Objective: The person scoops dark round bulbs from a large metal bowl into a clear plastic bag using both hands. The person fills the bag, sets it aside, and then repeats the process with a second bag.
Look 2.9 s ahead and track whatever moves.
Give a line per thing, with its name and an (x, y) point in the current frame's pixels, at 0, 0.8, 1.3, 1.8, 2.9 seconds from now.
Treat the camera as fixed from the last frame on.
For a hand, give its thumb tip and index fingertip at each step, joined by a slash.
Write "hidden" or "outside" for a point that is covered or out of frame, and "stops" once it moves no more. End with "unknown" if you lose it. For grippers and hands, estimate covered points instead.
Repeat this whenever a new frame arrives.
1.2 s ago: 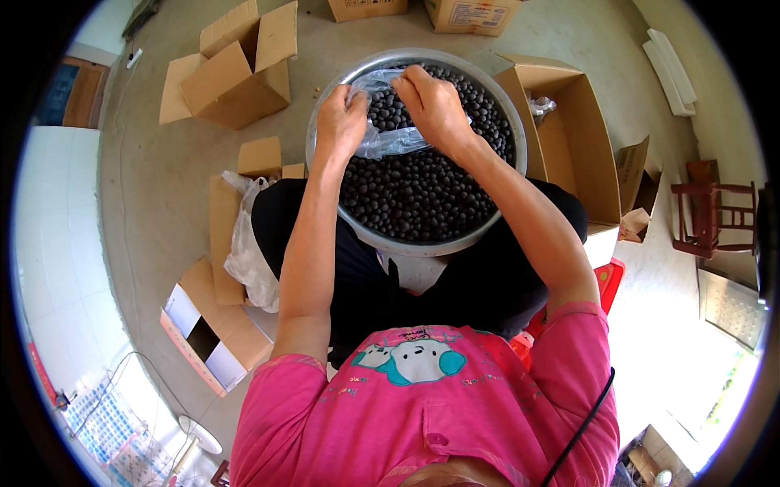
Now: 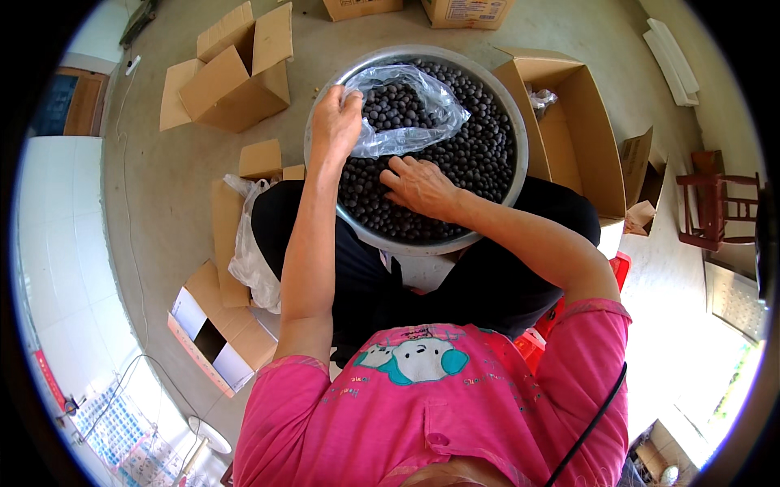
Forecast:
right hand: (390, 197)/(391, 181) (391, 134)/(406, 132) (398, 95)/(410, 68) (443, 62)/(449, 70) (453, 136)/(459, 126)

